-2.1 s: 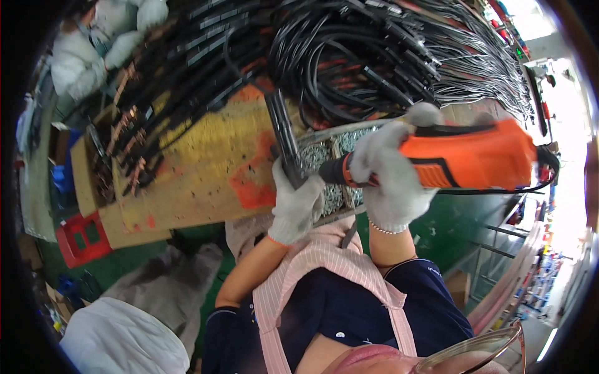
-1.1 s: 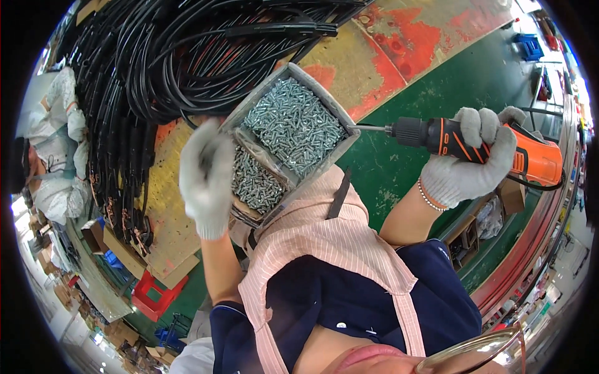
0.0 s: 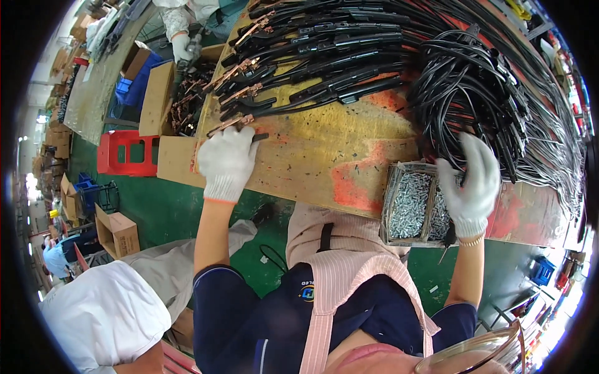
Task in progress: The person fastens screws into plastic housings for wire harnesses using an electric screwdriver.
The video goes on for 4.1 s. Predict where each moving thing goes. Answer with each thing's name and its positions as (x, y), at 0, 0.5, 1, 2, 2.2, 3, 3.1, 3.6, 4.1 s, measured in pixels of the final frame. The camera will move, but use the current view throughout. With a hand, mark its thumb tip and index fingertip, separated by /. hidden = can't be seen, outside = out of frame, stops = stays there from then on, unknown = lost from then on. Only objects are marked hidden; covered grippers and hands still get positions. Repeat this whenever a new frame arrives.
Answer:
orange and black electric screwdriver: (453, 230) (453, 230) (453, 230) (453, 230) (453, 230) (453, 230) (453, 230) (453, 230) (474, 186)
black plastic clamp housing with cable: (370, 89) (283, 135) (330, 130) (423, 173) (419, 170) (409, 116) (398, 103) (360, 133) (375, 137)
left hand: (255, 144)/(247, 138) (261, 160)/(255, 145) (297, 140)/(297, 121) (417, 174)/(413, 137) (419, 162)/(425, 127) (425, 167)/(401, 98) (420, 161)/(392, 105) (393, 153)/(381, 145) (405, 162)/(383, 151)
right hand: (448, 159)/(463, 136) (302, 135)/(298, 115) (353, 120)/(345, 104) (476, 100)/(458, 102) (470, 93)/(461, 106) (442, 72)/(430, 58) (407, 85)/(416, 52) (457, 199)/(476, 176) (459, 188)/(475, 174)

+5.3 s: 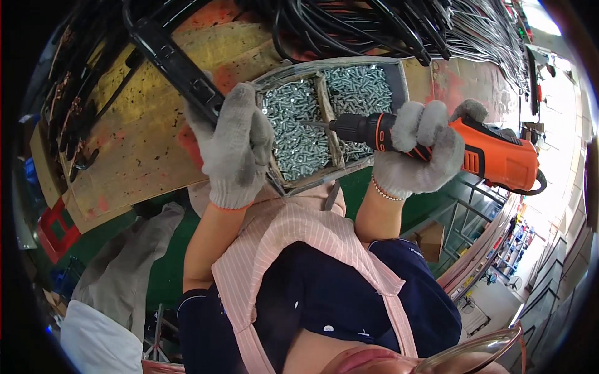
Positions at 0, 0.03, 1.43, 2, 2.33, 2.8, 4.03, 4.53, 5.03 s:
orange and black electric screwdriver: (449, 145) (447, 145) (480, 168) (467, 172) (466, 194) (470, 192) (492, 156) (490, 160) (481, 153)
black plastic clamp housing with cable: (183, 75) (182, 75) (207, 88) (209, 84) (211, 84) (212, 83) (202, 91) (204, 86) (201, 80)
left hand: (246, 92)/(215, 68) (247, 91)/(216, 68) (207, 119)/(266, 111) (199, 115)/(253, 101) (198, 113)/(258, 107) (183, 118)/(250, 105) (203, 118)/(216, 82) (232, 105)/(227, 79) (277, 107)/(250, 91)
right hand: (449, 137)/(480, 96) (449, 136)/(479, 96) (510, 161)/(528, 122) (486, 163)/(510, 118) (462, 177)/(509, 111) (449, 136)/(501, 69) (484, 142)/(489, 138) (487, 150)/(502, 139) (502, 145)/(502, 135)

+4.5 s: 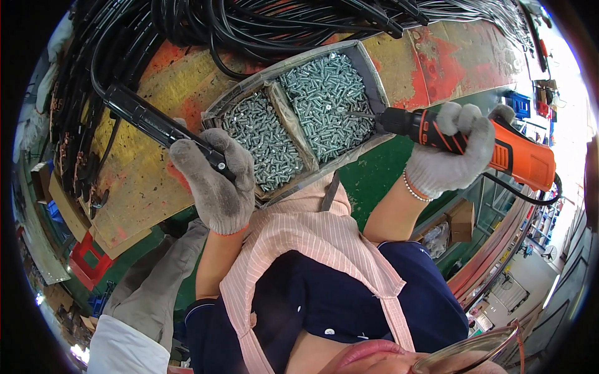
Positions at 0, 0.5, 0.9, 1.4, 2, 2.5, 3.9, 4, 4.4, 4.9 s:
orange and black electric screwdriver: (473, 140) (467, 126) (464, 113) (460, 112) (373, 61) (359, 70) (155, 191) (371, 88) (527, 186) (508, 162)
black plastic clamp housing with cable: (164, 129) (168, 119) (169, 118) (170, 116) (184, 109) (188, 108) (192, 99) (189, 102) (99, 75) hidden
left hand: (186, 141)/(186, 114) (229, 129)/(209, 118) (230, 130)/(210, 121) (230, 127)/(209, 119) (242, 131)/(209, 118) (244, 132)/(208, 118) (241, 131)/(211, 114) (238, 133)/(207, 115) (174, 116)/(150, 65) unknown
right hand: (479, 123)/(499, 106) (501, 114)/(500, 101) (482, 96)/(487, 88) (476, 93)/(478, 87) (425, 17)/outside (406, 25)/outside (192, 110)/outside (237, 81)/outside (534, 175)/(548, 146) (513, 145)/(524, 129)

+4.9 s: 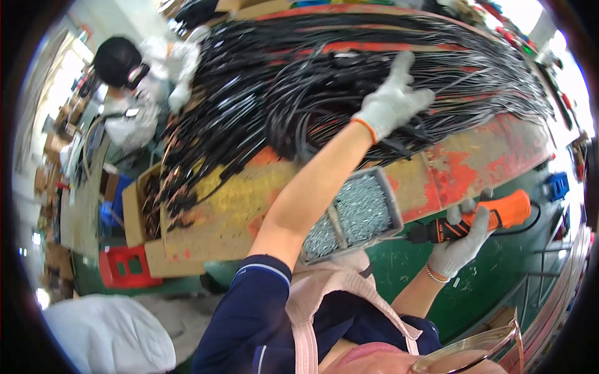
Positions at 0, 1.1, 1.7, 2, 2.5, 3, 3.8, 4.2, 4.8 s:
orange and black electric screwdriver: (473, 221) (352, 167) (352, 167) (352, 167) (352, 167) (352, 167) (352, 167) (374, 190) (390, 197)
black plastic clamp housing with cable: (241, 161) (241, 161) (195, 224) (195, 221) (210, 208) (286, 210) (228, 183) (238, 195) (263, 187)
left hand: (428, 100)/(400, 61) (185, 227)/(189, 224) (176, 244)/(170, 233) (177, 249)/(171, 235) (191, 219)/(205, 208) (253, 187)/(275, 183) (265, 195)/(253, 180) (256, 204)/(252, 199) (293, 195)/(287, 196)
right hand: (478, 208)/(495, 194) (264, 156)/(249, 149) (220, 215)/(210, 202) (219, 212)/(206, 198) (223, 195)/(206, 179) (275, 122)/(278, 137) (305, 172)/(302, 137) (363, 196)/(381, 169) (415, 186)/(406, 150)

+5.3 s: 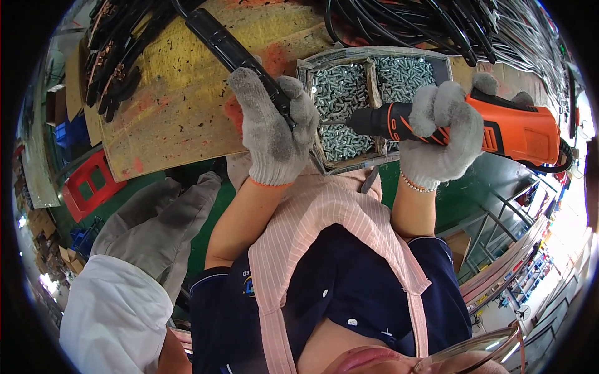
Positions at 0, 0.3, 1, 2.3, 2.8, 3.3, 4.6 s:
orange and black electric screwdriver: (468, 126) (484, 130) (486, 111) (456, 96) (489, 132) (495, 178) (504, 142)
black plastic clamp housing with cable: (239, 63) (237, 62) (254, 63) (253, 66) (258, 60) (261, 53) (244, 63)
left hand: (246, 79)/(276, 62) (243, 78)/(273, 61) (263, 86)/(285, 71) (254, 90)/(290, 68) (258, 89)/(288, 68) (280, 82)/(287, 74) (301, 91)/(267, 63)
right hand: (463, 108)/(489, 73) (506, 121)/(515, 93) (516, 103)/(512, 86) (503, 92)/(498, 65) (523, 143)/(550, 107) (490, 151)/(543, 96) (507, 127)/(526, 114)

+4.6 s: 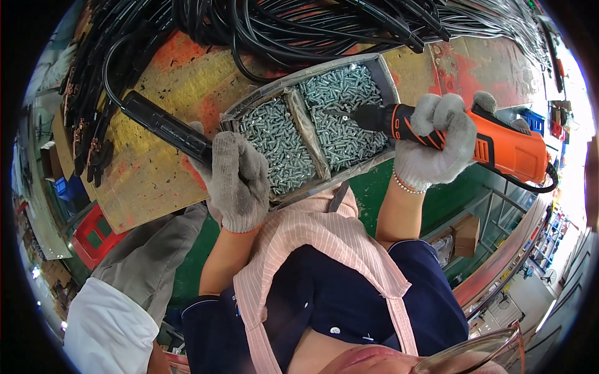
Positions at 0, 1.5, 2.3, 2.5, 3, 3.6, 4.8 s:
orange and black electric screwdriver: (459, 134) (403, 135) (339, 134) (335, 136) (319, 151) (326, 134) (405, 120)
black plastic clamp housing with cable: (176, 131) (186, 125) (191, 120) (193, 120) (202, 115) (202, 112) (199, 109)
left hand: (227, 143)/(199, 121) (246, 139)/(212, 116) (248, 133)/(216, 117) (250, 135)/(219, 117) (265, 136)/(230, 116) (268, 140)/(229, 118) (248, 140)/(225, 118)
right hand: (458, 115)/(483, 89) (503, 147)/(542, 47) (399, 135)/outside (383, 131)/outside (340, 138)/outside (341, 105)/outside (501, 115)/(512, 21)

